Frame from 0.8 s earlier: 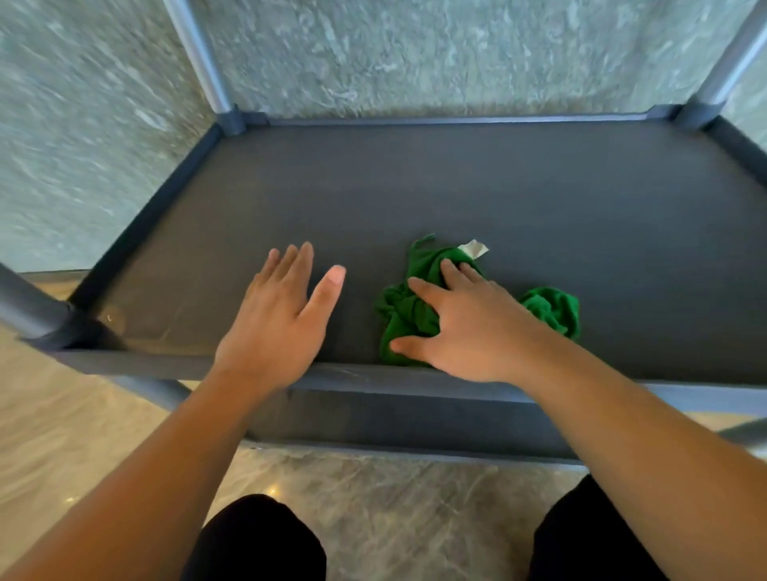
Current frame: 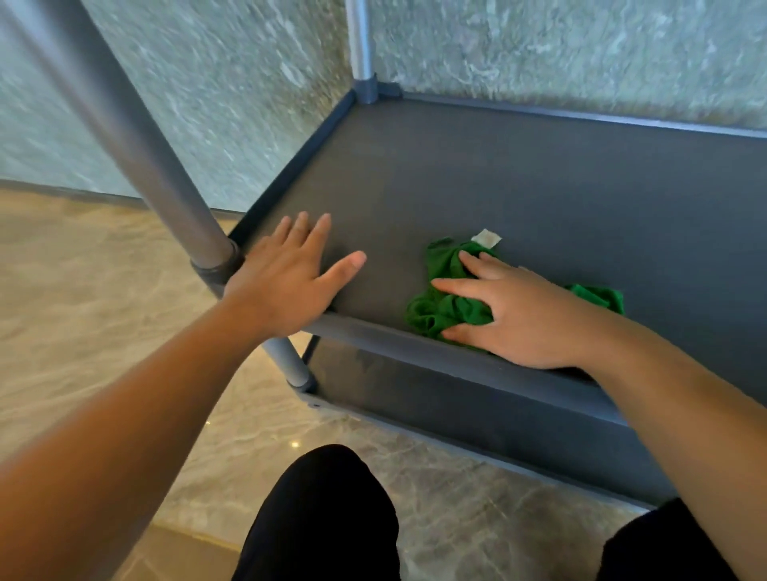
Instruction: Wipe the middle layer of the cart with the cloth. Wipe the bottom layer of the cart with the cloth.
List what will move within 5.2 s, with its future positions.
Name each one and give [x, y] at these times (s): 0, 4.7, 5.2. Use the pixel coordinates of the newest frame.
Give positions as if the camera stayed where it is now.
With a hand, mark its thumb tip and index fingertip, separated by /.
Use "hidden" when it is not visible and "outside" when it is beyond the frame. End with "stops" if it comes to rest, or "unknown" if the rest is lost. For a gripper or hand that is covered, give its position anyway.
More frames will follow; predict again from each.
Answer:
green cloth: [479, 297] hidden [659, 492]

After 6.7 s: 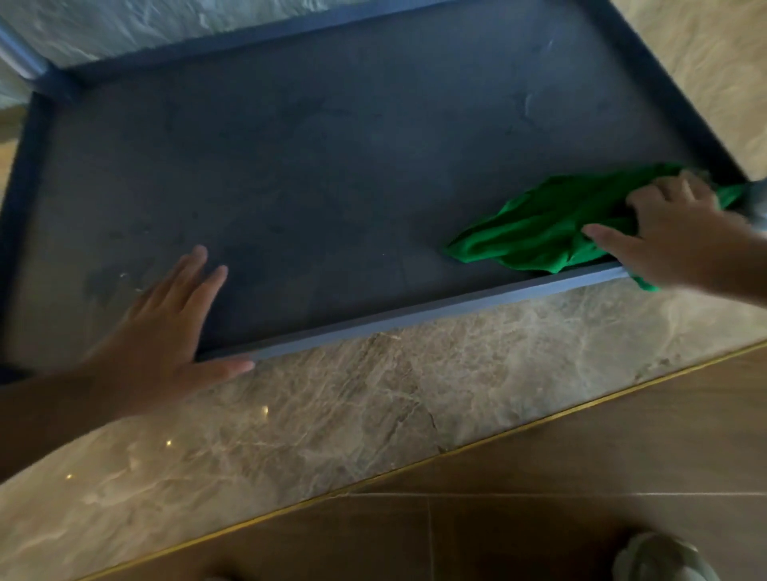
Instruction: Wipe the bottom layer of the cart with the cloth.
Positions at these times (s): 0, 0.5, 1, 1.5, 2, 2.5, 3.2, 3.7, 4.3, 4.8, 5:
green cloth: [581, 219] [574, 170] [445, 215] [332, 236] [251, 249] [129, 302] [94, 296] [215, 253] [73, 327] [191, 284] [157, 281]
left hand: [253, 351]/[221, 271] [185, 290]/[113, 254] [195, 299]/[132, 258] [119, 302]/[39, 258] [92, 284]/[38, 268] [138, 298]/[80, 244] [153, 268]/[80, 249] [254, 267]/[255, 224] [150, 327]/[82, 300] [246, 316]/[216, 251] [206, 300]/[169, 246]
right hand: [577, 219]/[631, 213] [532, 147]/[632, 117] [372, 251]/[412, 182] [285, 277]/[323, 197] [210, 285]/[218, 210] [128, 331]/[119, 254] [197, 370]/[215, 261] [201, 370]/[229, 237] [197, 341]/[242, 242] [254, 324]/[266, 242] [296, 320]/[307, 242]

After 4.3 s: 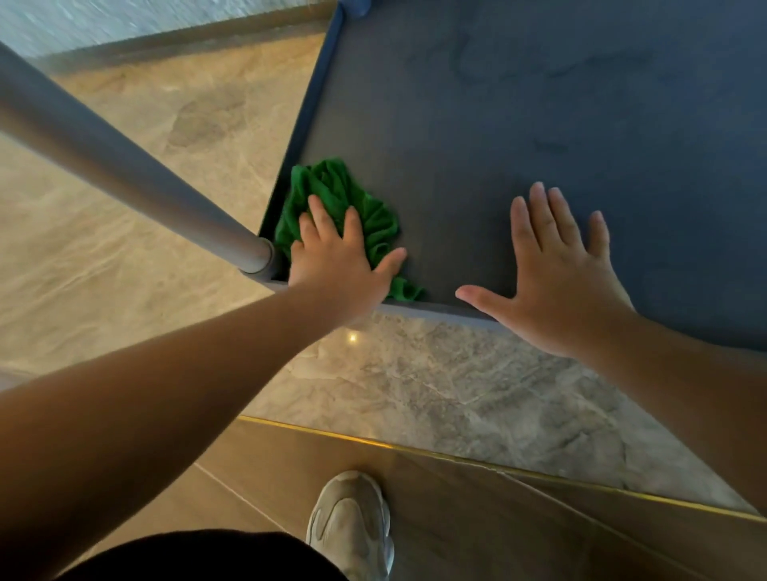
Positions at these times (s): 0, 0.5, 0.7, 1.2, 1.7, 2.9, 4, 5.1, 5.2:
green cloth: [340, 225] [455, 221] [420, 206] [470, 195] [477, 176] [554, 195] outside outside outside
left hand: [401, 249]/[347, 204] [499, 270]/[487, 195] [463, 241]/[435, 176] [533, 221]/[484, 149] [479, 201]/[477, 154] [392, 272]/[350, 214] [495, 295]/[434, 216] [704, 313]/[601, 218] [718, 315]/[616, 219]
right hand: [462, 281]/[521, 193] [528, 285]/[548, 200] [572, 297]/[586, 213] [557, 296]/[594, 199] [551, 311]/[611, 196] [489, 204]/[552, 132] outside outside outside

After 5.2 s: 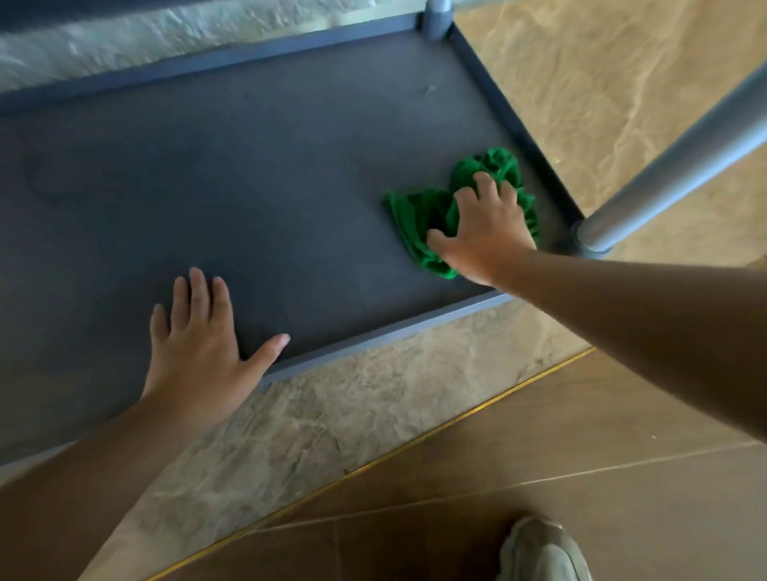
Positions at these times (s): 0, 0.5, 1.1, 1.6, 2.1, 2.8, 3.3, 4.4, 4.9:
green cloth: [465, 211] [399, 206] [502, 211] [399, 257] [509, 174] [423, 260] [281, 299] [379, 246] [427, 252]
left hand: [284, 331]/[213, 280] [388, 303]/[322, 230] [403, 336]/[346, 252] [391, 317]/[333, 230] [409, 340]/[344, 236] [223, 432]/[193, 296] [137, 457]/[94, 339] [151, 451]/[102, 335] [184, 461]/[153, 363]
right hand: [430, 234]/[461, 202] [384, 223]/[386, 180] [482, 226]/[498, 199] [359, 295]/[340, 260] [503, 181]/[509, 151] [392, 284]/[394, 238] [240, 343]/[234, 301] [375, 271]/[373, 230] [413, 275]/[410, 235]

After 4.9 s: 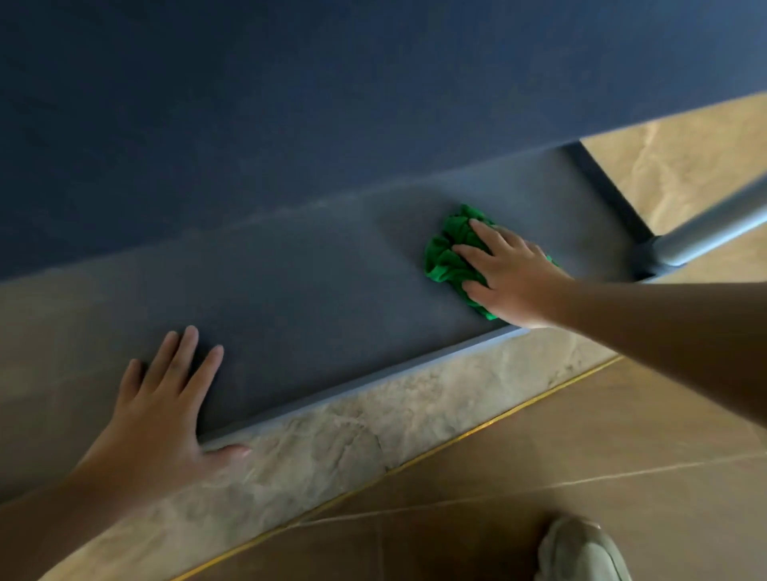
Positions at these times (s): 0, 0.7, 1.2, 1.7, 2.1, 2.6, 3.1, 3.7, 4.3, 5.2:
green cloth: [473, 259] [450, 352] outside hidden hidden hidden hidden hidden hidden hidden
gray three-tier utility cart: [312, 168] [312, 168] [312, 168] [312, 168] [312, 168] [312, 168] outside outside outside hidden
left hand: [246, 448]/[214, 355] [327, 489]/[283, 413] unknown
right hand: [462, 279]/[456, 242] [452, 362]/[430, 329] unknown

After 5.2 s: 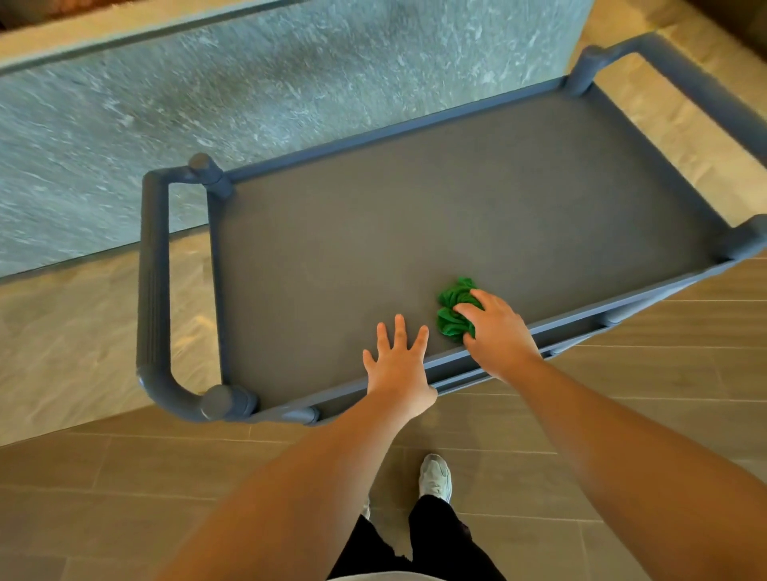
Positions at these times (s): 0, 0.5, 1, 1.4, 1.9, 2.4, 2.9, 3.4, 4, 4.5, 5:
green cloth: [460, 309] [429, 352] [351, 483] outside outside outside outside outside [61, 30] [183, 23] outside
gray three-tier utility cart: [449, 252] [462, 270] stops
left hand: [430, 386]/[423, 322] [330, 402]/[317, 345] [142, 561]/[153, 415] outside outside outside outside outside outside outside outside
right hand: [465, 331]/[458, 303] [433, 341]/[433, 322] [359, 465]/[346, 438] outside outside outside outside outside [69, 22]/[60, 7] [191, 10]/[197, 6] outside

